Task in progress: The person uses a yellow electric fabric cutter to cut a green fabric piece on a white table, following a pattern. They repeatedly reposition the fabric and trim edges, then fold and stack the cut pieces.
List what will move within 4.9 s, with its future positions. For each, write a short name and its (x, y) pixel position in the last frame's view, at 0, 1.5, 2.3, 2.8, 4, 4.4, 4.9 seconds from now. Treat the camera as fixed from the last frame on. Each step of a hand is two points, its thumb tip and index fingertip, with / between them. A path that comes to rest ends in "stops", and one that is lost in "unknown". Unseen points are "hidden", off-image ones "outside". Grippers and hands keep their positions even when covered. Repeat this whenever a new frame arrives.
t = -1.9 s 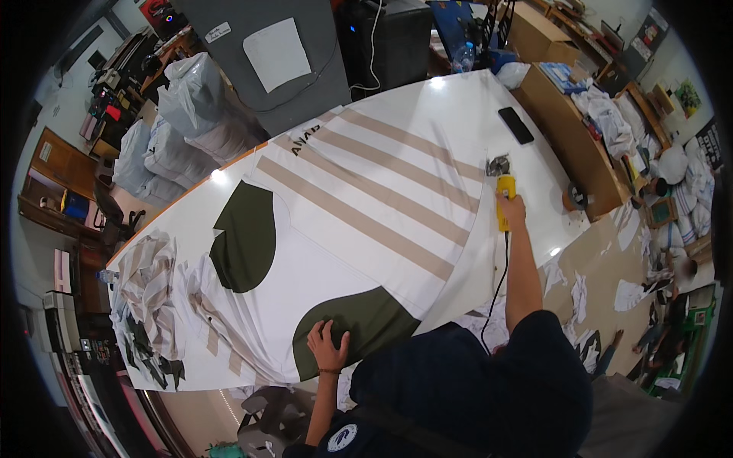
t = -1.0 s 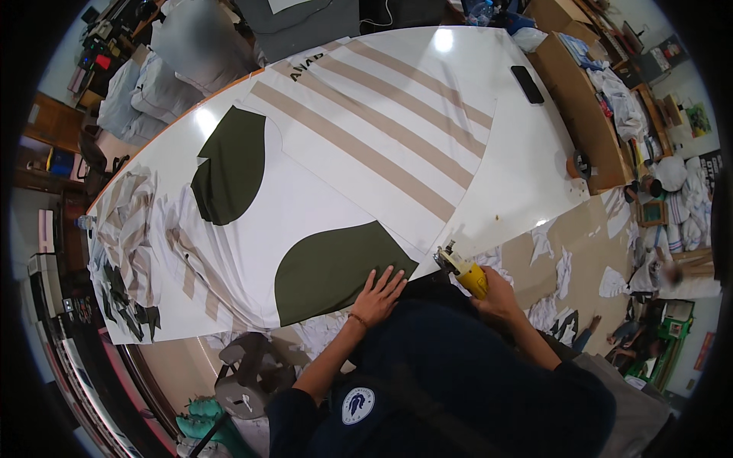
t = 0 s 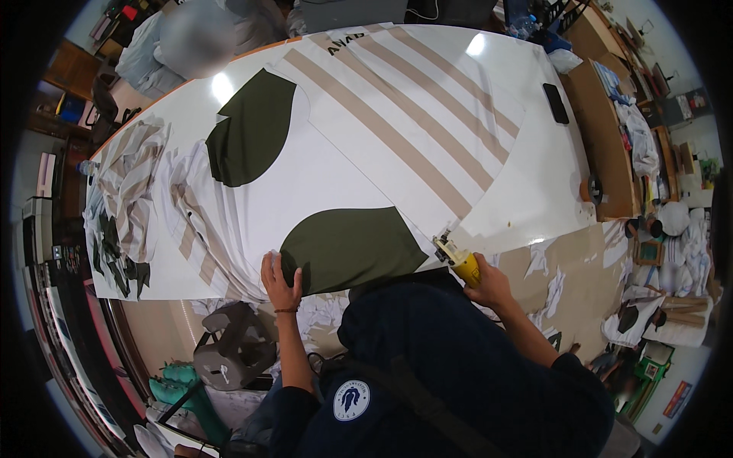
yellow electric fabric cutter: (460, 262) (409, 195) (361, 148) (335, 124) (459, 204) (423, 181) (517, 186)
white fabric sheet with green panels and beige stripes: (275, 212) (258, 214) (255, 209) (258, 209) (248, 184) (223, 178) (275, 227)
left hand: (298, 269)/(278, 255) (290, 256)/(271, 248) (292, 256)/(273, 250) (293, 256)/(275, 251) (258, 199)/(260, 193) (253, 186)/(222, 178) (324, 262)/(307, 263)
right hand: (468, 287)/(476, 255) (419, 218)/(424, 186) (374, 171)/(380, 135) (347, 145)/(353, 112) (445, 225)/(463, 205) (415, 206)/(433, 181) (505, 198)/(514, 184)

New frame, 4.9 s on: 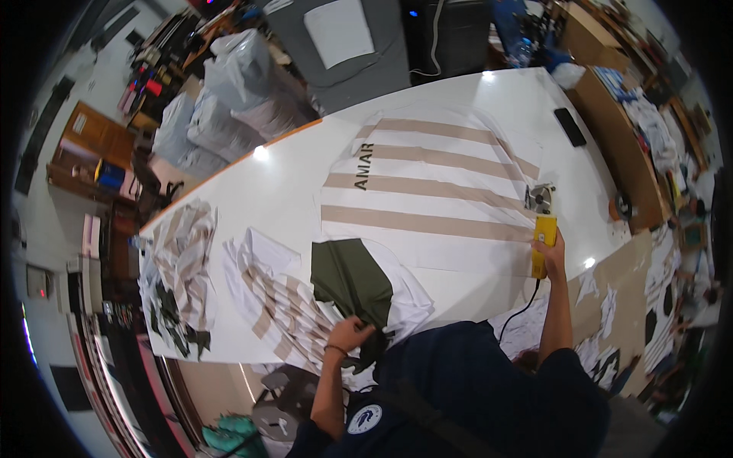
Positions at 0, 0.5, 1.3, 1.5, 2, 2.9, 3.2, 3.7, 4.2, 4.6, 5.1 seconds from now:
yellow electric fabric cutter: (544, 229) (476, 286) (448, 306) (430, 293) (417, 286) (406, 263) (398, 253) (372, 239) (336, 235) (332, 237) (503, 219)
white fabric sheet with green panels and beige stripes: (326, 300) (321, 298) (314, 307) (310, 305) (308, 307) (309, 306) (309, 305) (308, 305) (305, 303) (305, 302) (282, 293)
left hand: (373, 328)/(358, 329) (366, 299)/(326, 274) (397, 305)/(392, 305) (396, 303)/(389, 301) (396, 302)/(389, 300) (397, 303)/(389, 300) (397, 303)/(389, 301) (397, 305)/(388, 302) (397, 305)/(389, 302) (387, 303)/(376, 298) (286, 265)/(280, 268)
right hand: (535, 243)/(541, 227) (480, 305)/(485, 282) (464, 315)/(474, 290) (449, 301)/(459, 275) (438, 293)/(449, 268) (435, 268)/(437, 241) (429, 258)/(426, 227) (411, 240)/(400, 212) (378, 233)/(363, 208) (373, 239)/(362, 212) (507, 237)/(508, 222)

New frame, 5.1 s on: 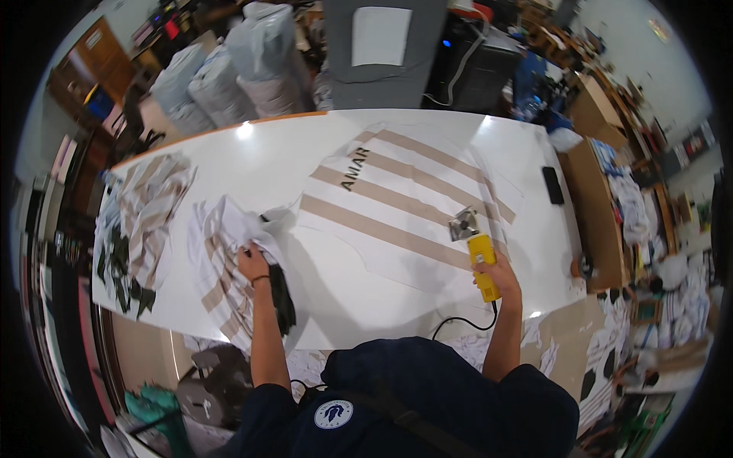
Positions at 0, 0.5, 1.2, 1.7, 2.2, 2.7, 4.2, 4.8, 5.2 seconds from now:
yellow electric fabric cutter: (479, 248) (537, 279) (512, 258) (507, 256) (508, 230) (504, 249) stops
white fabric sheet with green panels and beige stripes: (244, 269) (245, 269) (245, 269) (245, 269) (243, 261) (248, 264) (344, 313) (477, 210) (350, 243)
beige-striped fabric panel printed AMAR: (407, 204) (418, 206) (241, 220) (114, 202) (146, 218) stops
left hand: (252, 243)/(245, 245) (405, 253)/(389, 225) (165, 183)/(174, 188) (130, 191)/(124, 184) (318, 296)/(294, 278) (333, 286)/(333, 277) (397, 216)/(437, 128) (331, 290)/(330, 263) (129, 253)/(119, 244)
right hand: (475, 267)/(478, 255) (535, 274)/(530, 276) (512, 254)/(507, 258) (506, 256)/(503, 260) (509, 231)/(514, 227) (400, 261)/(401, 232) (413, 159)/(422, 90) (634, 104)/(624, 72) (590, 77)/(583, 64)

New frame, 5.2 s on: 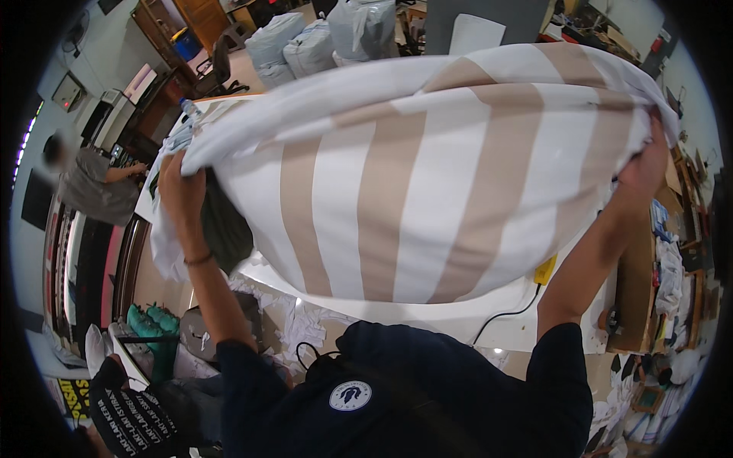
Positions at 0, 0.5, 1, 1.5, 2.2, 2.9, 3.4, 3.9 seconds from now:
white fabric sheet with green panels and beige stripes: (418, 183) (428, 238) (410, 256) (394, 199) (375, 204) (383, 181) (362, 184) (382, 198)
left hand: (196, 162)/(190, 151) (324, 249)/(317, 221) (230, 249)/(235, 243) (374, 282)/(370, 253) (331, 281)/(322, 262) (225, 124)/(233, 121) (146, 231)/(142, 206) (223, 280)/(218, 264)
right hand: (648, 113)/(644, 102) (565, 193)/(559, 181) (554, 172)/(547, 169) (466, 253)/(471, 231) (472, 265)/(473, 259) (544, 141)/(536, 128) (587, 249)/(583, 229) (516, 268)/(518, 257)

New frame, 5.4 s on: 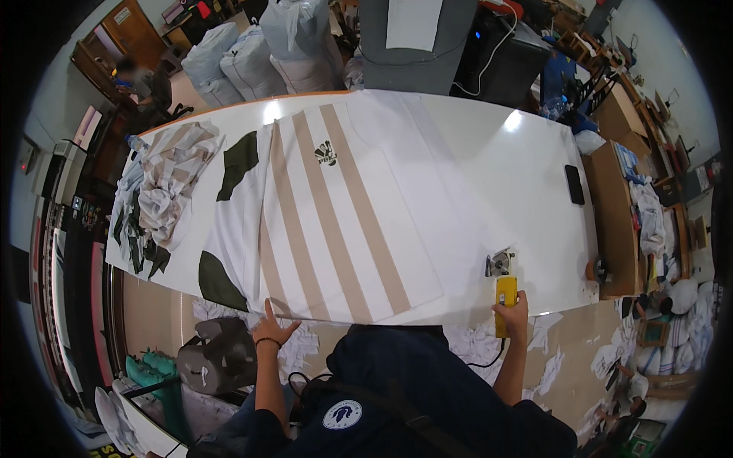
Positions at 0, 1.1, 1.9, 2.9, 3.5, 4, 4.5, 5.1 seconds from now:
yellow electric fabric cutter: (505, 291) (464, 323) (442, 259) (398, 149) (446, 209) (465, 270) (455, 268) (447, 248)
white fabric sheet with green panels and beige stripes: (338, 218) (338, 218) (338, 218) (338, 218) (326, 231) (320, 233) (321, 231) (314, 249)
white fabric offcut strip: hidden hidden (436, 194) (436, 194) (430, 209) stops
left hand: (299, 326)/(263, 301) (321, 291)/(302, 271) (322, 291)/(303, 272) (323, 292)/(305, 275) (290, 332)/(288, 310) (365, 319)/(369, 297) (315, 240)/(289, 218) (327, 278)/(301, 256)
right hand: (496, 307)/(510, 296) (462, 344)/(478, 326) (447, 281)/(461, 261) (404, 169)/(416, 155) (448, 231)/(459, 212) (467, 293)/(479, 273) (462, 292)/(471, 271) (459, 273)/(463, 246)

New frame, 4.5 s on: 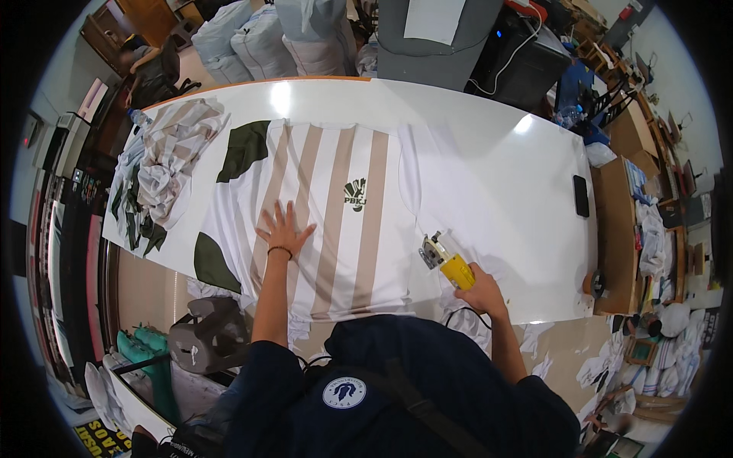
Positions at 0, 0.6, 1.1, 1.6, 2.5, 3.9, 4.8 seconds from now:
yellow electric fabric cutter: (454, 269) (447, 249) (440, 229) (430, 227) (400, 202) (496, 303) (472, 276)
white fabric sheet with green panels and beige stripes: (321, 218) (311, 237) (311, 236) (311, 236) (311, 236) (305, 231) (311, 241)
white fabric offcut strip: (449, 218) (449, 218) (449, 218) (449, 218) (449, 218) (472, 317) hidden
left hand: (314, 227)/(288, 204) (323, 268)/(299, 243) (361, 285)/(362, 272) (303, 251)/(286, 233) (307, 254)/(289, 236) (401, 264)/(397, 245) (381, 292)/(381, 283)
right hand: (458, 293)/(469, 272) (457, 273)/(463, 246) (447, 248)/(453, 224) (436, 245)/(445, 224) (400, 221)/(418, 205) (486, 316)/(499, 307) (472, 294)/(486, 272)

